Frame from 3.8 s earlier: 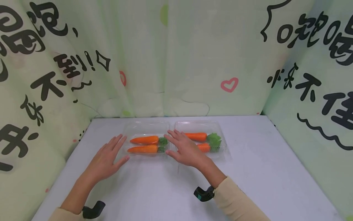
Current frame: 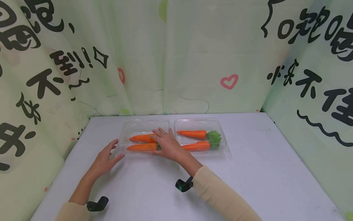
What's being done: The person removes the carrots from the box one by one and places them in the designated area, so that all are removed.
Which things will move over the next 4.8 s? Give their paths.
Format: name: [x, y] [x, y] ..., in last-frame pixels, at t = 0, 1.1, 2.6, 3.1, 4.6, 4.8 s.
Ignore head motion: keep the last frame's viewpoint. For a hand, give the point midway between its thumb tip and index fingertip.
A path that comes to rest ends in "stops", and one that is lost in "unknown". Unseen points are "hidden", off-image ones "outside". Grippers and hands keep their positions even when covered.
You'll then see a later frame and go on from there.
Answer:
right hand: [155, 144] [155, 143] [158, 143] [159, 143] [164, 132] [168, 127]

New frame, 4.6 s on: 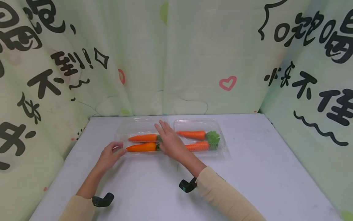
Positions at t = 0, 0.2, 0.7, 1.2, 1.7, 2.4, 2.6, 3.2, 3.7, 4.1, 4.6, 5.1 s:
clear plastic clamshell box: [143, 135] [144, 133] [145, 125] stops
right hand: [164, 132] [168, 128] [170, 128] [163, 135] [160, 138] [158, 141] [158, 142] [156, 143] stops

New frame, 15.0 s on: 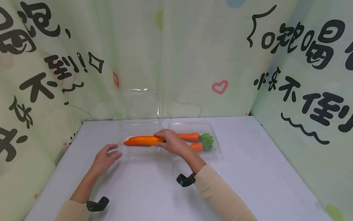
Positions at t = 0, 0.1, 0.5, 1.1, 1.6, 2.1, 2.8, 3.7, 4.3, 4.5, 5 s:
orange carrot with green top: [151, 141] [152, 140] [153, 140] [156, 138] [157, 138] [157, 137] [161, 136] [169, 133] [171, 133] [172, 133] [175, 133]
right hand: [160, 139] [160, 140] [162, 139] [164, 138] [165, 138] [165, 138] [169, 136] [177, 134] [179, 133] [180, 134] [183, 133]

